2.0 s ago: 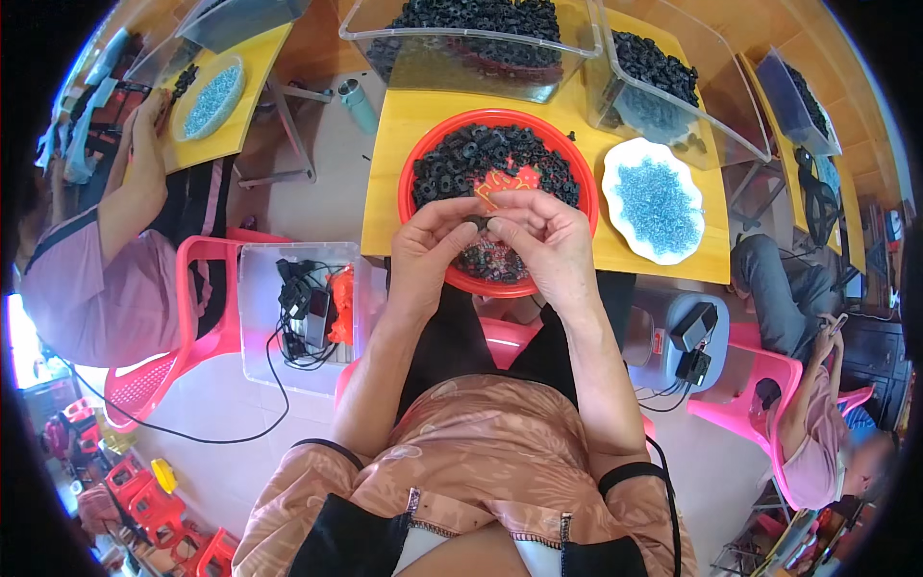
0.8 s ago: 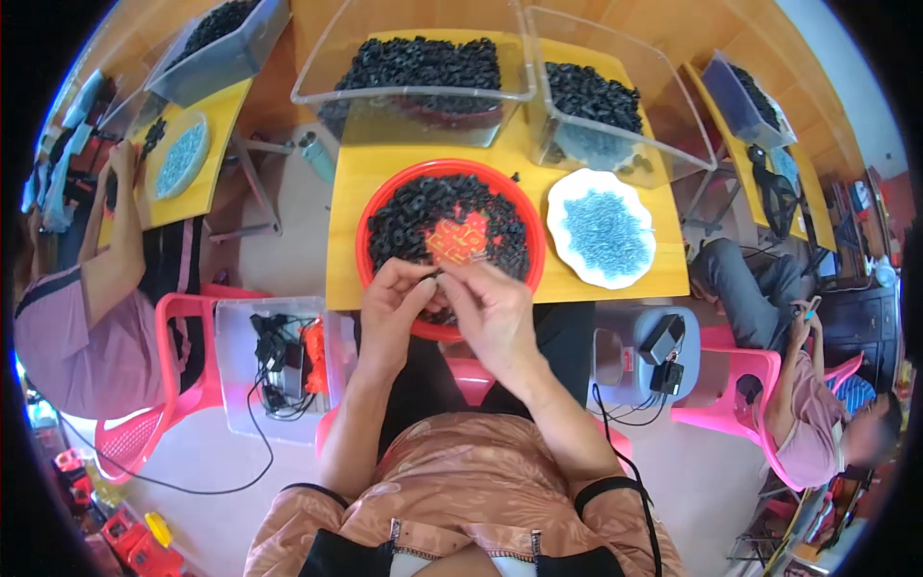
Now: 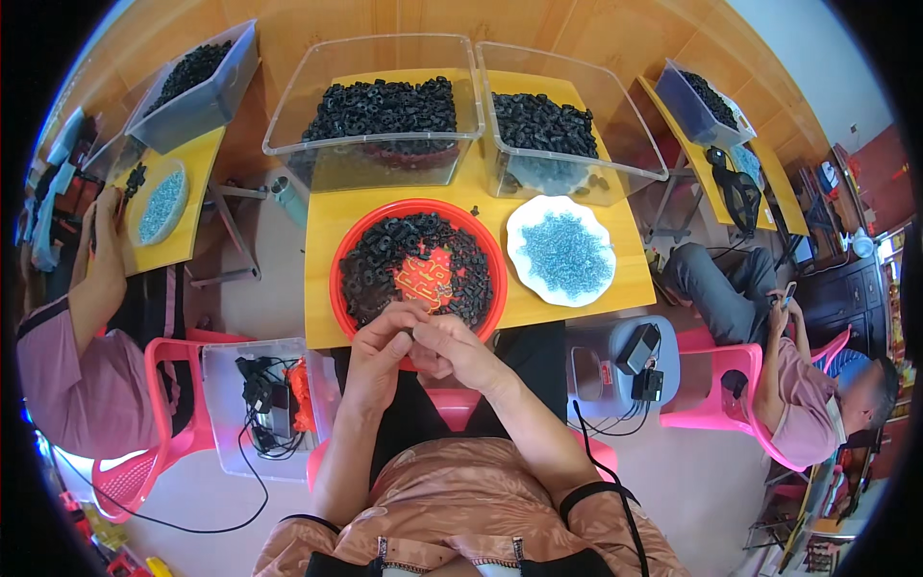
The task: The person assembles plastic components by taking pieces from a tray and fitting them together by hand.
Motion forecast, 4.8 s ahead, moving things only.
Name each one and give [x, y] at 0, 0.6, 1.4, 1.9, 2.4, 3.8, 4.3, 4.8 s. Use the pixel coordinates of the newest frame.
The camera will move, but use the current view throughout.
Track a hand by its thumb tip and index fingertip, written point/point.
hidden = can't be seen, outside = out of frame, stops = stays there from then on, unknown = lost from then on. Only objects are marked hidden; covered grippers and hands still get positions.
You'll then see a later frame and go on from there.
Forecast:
black plastic ring piece: [411, 333] [413, 332] [423, 324] [426, 331] [501, 251] hidden hidden hidden
left hand: [411, 339]/[417, 326] [413, 335]/[420, 326] [414, 331]/[419, 317] [420, 336]/[428, 325] [380, 304]/[385, 289] [401, 318]/[402, 301] [383, 309]/[381, 292] [384, 312]/[386, 292]
right hand: [417, 326]/[425, 354] [422, 318]/[430, 356] [434, 309]/[437, 354] [432, 317]/[436, 351] [516, 248]/[489, 285] [430, 296]/[425, 301] [442, 288]/[446, 282] [426, 298]/[418, 290]

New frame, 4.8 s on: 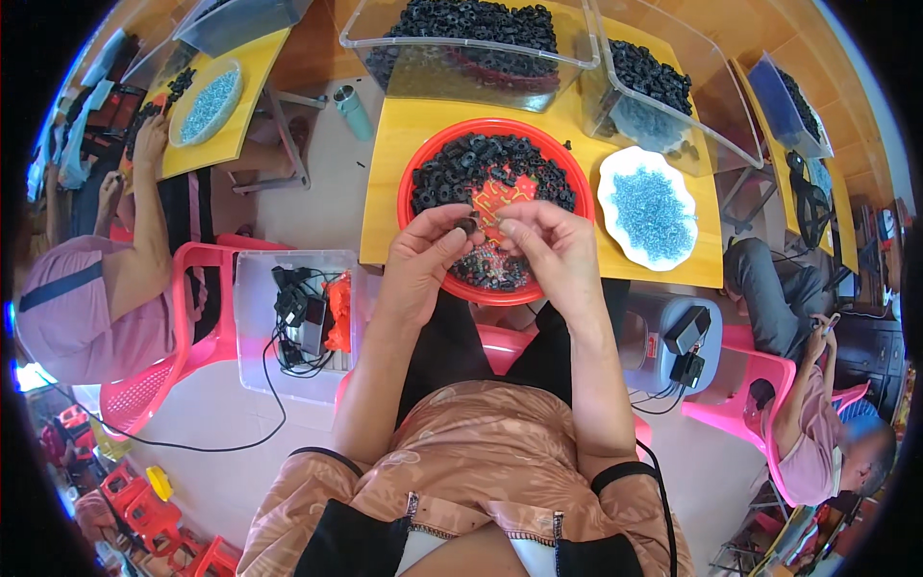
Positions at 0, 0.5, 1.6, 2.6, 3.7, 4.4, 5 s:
black plastic ring piece: [466, 225] [472, 237] [443, 217] [473, 233] stops
left hand: [459, 234]/[464, 213] [466, 242]/[469, 221] [428, 220]/[435, 201] [463, 237]/[464, 217] [473, 244]/[480, 240] [475, 245]/[481, 237] [468, 240]/[471, 232]
right hand: [510, 226]/[502, 216] [496, 241]/[492, 220] [526, 199]/[528, 191] [492, 237]/[486, 218] [491, 255]/[493, 228] [495, 254]/[490, 253] [486, 246]/[480, 250]

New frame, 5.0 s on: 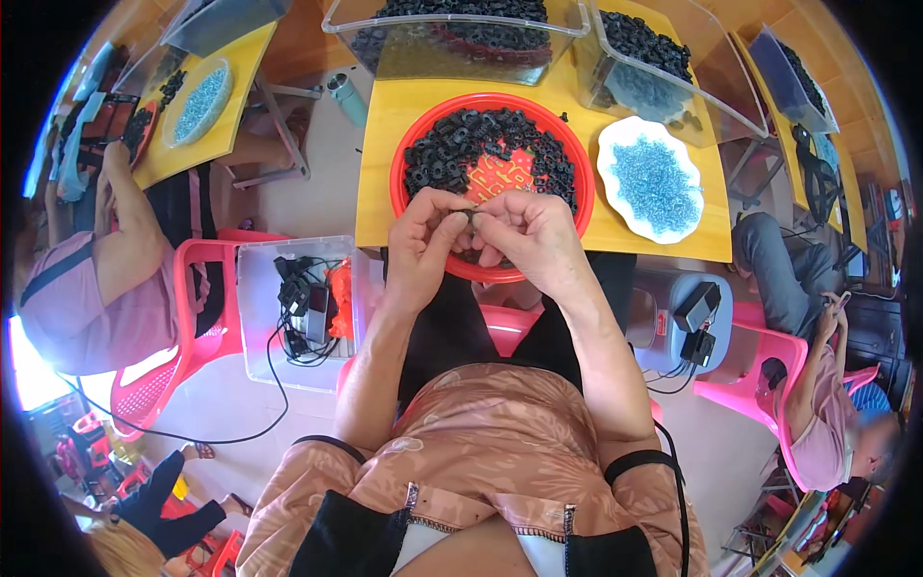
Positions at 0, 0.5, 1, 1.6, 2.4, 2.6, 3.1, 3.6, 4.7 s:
black plastic ring piece: [469, 213] [470, 210] [443, 193] [456, 201] [485, 319] [483, 352] [491, 371] [497, 352] [516, 356]
left hand: [462, 216]/[465, 208] [463, 212]/[465, 204] [438, 199]/[441, 178] [452, 207]/[458, 187] [481, 325]/[487, 307] [482, 358]/[488, 344] [484, 372]/[491, 362] [487, 352]/[495, 342] [509, 361]/[504, 350]
right hand: [480, 221]/[475, 226] [497, 238]/[499, 202] [561, 182]/[558, 175] [515, 198]/[516, 192] [507, 329]/[505, 303] [501, 360]/[501, 337] [507, 386]/[509, 382] [508, 363]/[512, 366] [522, 362]/[520, 355]

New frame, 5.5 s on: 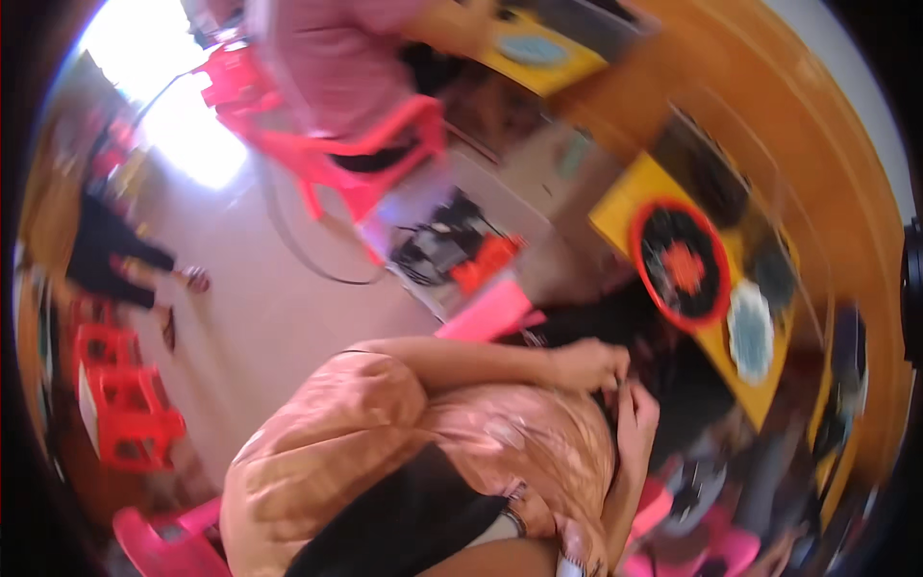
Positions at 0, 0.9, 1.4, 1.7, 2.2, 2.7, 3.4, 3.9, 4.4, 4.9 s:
black plastic ring piece: hidden [625, 367] [626, 362] [631, 358] [644, 351] [864, 268] hidden hidden hidden hidden
left hand: [616, 389]/[617, 379] [619, 370]/[623, 370] [619, 364]/[621, 362] [627, 359]/[628, 356] [640, 358]/[640, 350] [627, 366]/[630, 354] [627, 356]/[628, 338] [641, 293]/[646, 299] [631, 304]/[638, 301] [629, 293]/[638, 287]
right hand: [624, 387]/[616, 394] [633, 381]/[623, 384] [624, 374]/[632, 361] [618, 367]/[644, 351] [632, 361]/[664, 340] [854, 264]/[865, 272] [674, 254]/[673, 245] [652, 309]/[652, 298] [680, 273]/[682, 266] [657, 306]/[660, 301]

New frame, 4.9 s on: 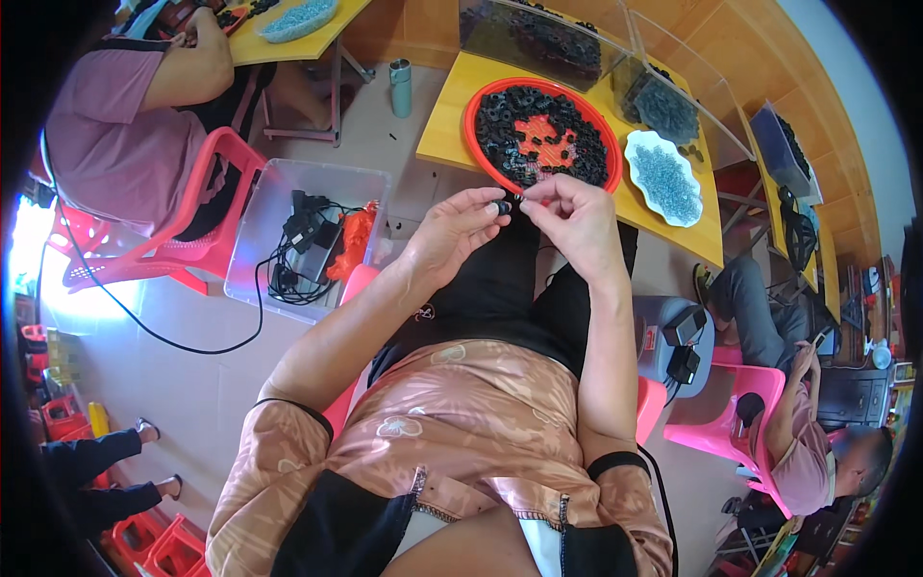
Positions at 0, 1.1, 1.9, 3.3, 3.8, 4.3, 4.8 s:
black plastic ring piece: [502, 206] [525, 262] [517, 219] [514, 213] [509, 218] stops
left hand: [492, 208]/[501, 195] [515, 264]/[528, 252] [506, 215]/[519, 208] [502, 214]/[508, 201] [505, 218]/[508, 211] [502, 221]/[504, 215] [504, 226]/[504, 220]
right hand: [530, 206]/[532, 199] [534, 249]/[536, 226] [539, 150]/[541, 144] [531, 212]/[522, 206] [520, 224]/[516, 221] [517, 225]/[516, 224] [518, 230]/[516, 229]

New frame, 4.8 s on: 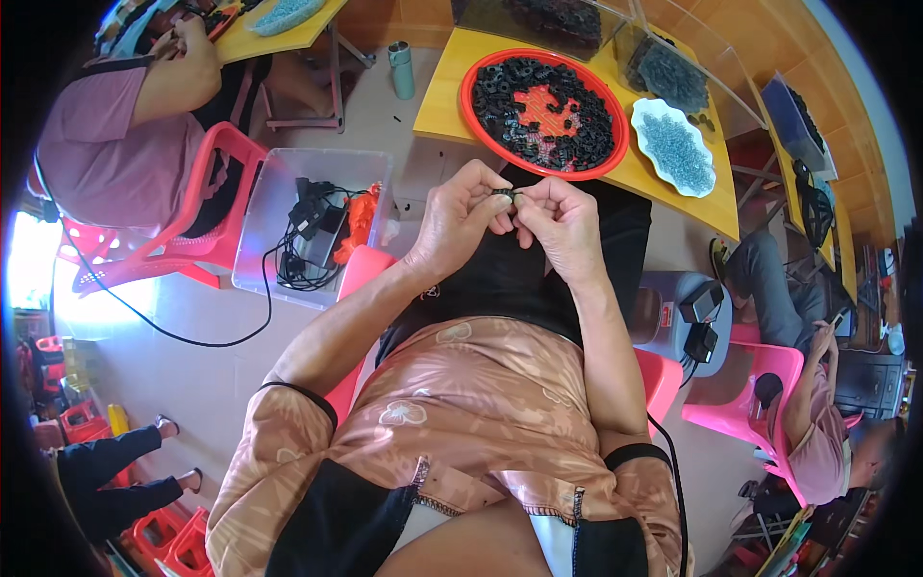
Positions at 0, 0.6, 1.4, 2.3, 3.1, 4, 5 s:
black plastic ring piece: [505, 193] [518, 209] [693, 19] hidden hidden hidden hidden
black plastic ring piece: hidden hidden hidden [539, 108] [489, 169] [516, 105] [543, 101]
small black plastic insert: hidden hidden hidden hidden [564, 122] [550, 107] [552, 102]
left hand: [503, 199]/[504, 193] [515, 213]/[517, 206] [509, 196]/[507, 188] [496, 180]/[500, 169] [487, 173]/[495, 161] [530, 110]/[529, 93] [539, 101]/[532, 101]
right hand: [518, 202]/[516, 201] [528, 216]/[528, 214] [698, 40]/[694, 40] [543, 113]/[543, 110] [572, 124]/[578, 120] [559, 115]/[559, 107] [557, 104]/[553, 104]

